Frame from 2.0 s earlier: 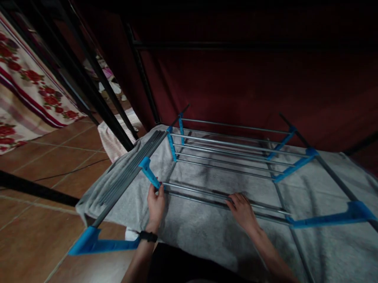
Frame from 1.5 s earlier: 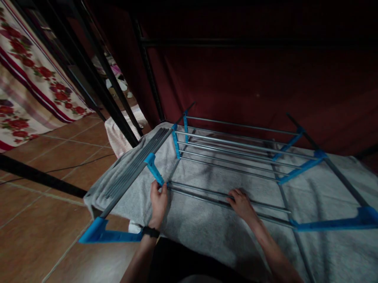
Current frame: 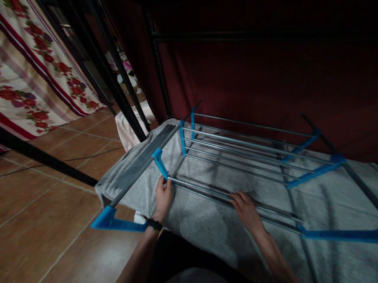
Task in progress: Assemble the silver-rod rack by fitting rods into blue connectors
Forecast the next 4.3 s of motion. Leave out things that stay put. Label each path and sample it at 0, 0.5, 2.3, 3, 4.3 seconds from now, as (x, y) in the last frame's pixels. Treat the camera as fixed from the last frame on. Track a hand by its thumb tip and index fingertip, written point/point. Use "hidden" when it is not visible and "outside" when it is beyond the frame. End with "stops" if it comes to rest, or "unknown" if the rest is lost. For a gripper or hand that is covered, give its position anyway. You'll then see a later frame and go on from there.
silver metal rod: (229, 197) (230, 197) (219, 191) (222, 191) (238, 194)
left hand: (170, 179)/(169, 176) (170, 178)/(170, 175) (191, 192)/(194, 178) (205, 191)/(209, 185) (202, 193)/(209, 184)
right hand: (233, 201)/(226, 198) (233, 202)/(227, 199) (226, 197)/(226, 193) (227, 196)/(228, 194) (246, 197)/(242, 194)

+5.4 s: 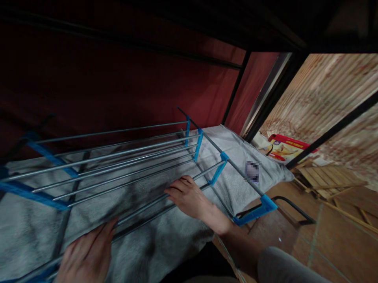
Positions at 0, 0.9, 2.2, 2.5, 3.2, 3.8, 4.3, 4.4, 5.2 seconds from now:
silver metal rod: (161, 198) (164, 193) (167, 193) (167, 193) (166, 192) (167, 190) stops
silver-rod rack with blue connectors: (143, 173) (143, 173) (148, 176) stops
left hand: (109, 236)/(116, 218) (101, 237)/(115, 215) outside outside outside outside outside outside outside
right hand: (168, 197)/(164, 193) (144, 210)/(121, 215) (146, 207)/(114, 215) (133, 214)/(109, 217) outside outside outside outside outside

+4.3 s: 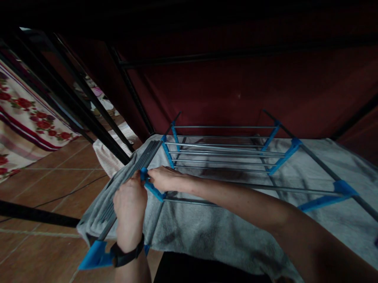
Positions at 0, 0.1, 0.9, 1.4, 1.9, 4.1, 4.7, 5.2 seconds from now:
silver metal rod: (236, 186) (236, 185) (237, 187) (237, 186) (237, 187) (247, 187) stops
left hand: (140, 181)/(139, 176) (140, 181)/(139, 176) (141, 181)/(140, 176) (140, 181)/(140, 178) (140, 180)/(141, 177) (250, 153)/(253, 149) (259, 152)/(261, 153) (262, 149)/(263, 150)
right hand: (150, 183)/(150, 185) (150, 184)/(151, 186) (152, 185)/(152, 187) (153, 186)/(153, 189) (152, 186)/(152, 187) (293, 137)/(289, 141) (289, 141)/(288, 145) (289, 141)/(287, 145)

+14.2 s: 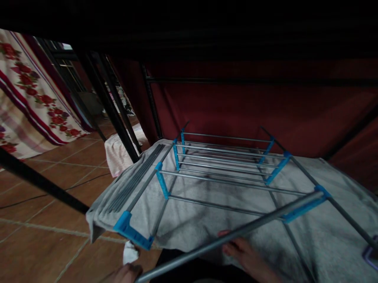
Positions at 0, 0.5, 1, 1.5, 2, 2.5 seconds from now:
silver metal rod: (233, 235) (217, 244) (229, 222) (223, 214) (224, 212) (226, 205)
right hand: (223, 245)/(218, 241) (248, 244)/(244, 236) unknown

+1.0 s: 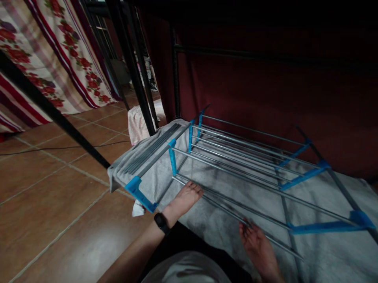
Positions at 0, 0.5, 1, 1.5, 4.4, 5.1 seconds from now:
silver metal rod: (229, 212) (224, 204) (226, 202) (230, 197) (223, 184) (223, 183)
left hand: (195, 195)/(200, 197) (193, 188)/(199, 191) (191, 188)/(201, 189) (192, 181)/(205, 176) (281, 218)/(291, 221) (287, 214)/(294, 215)

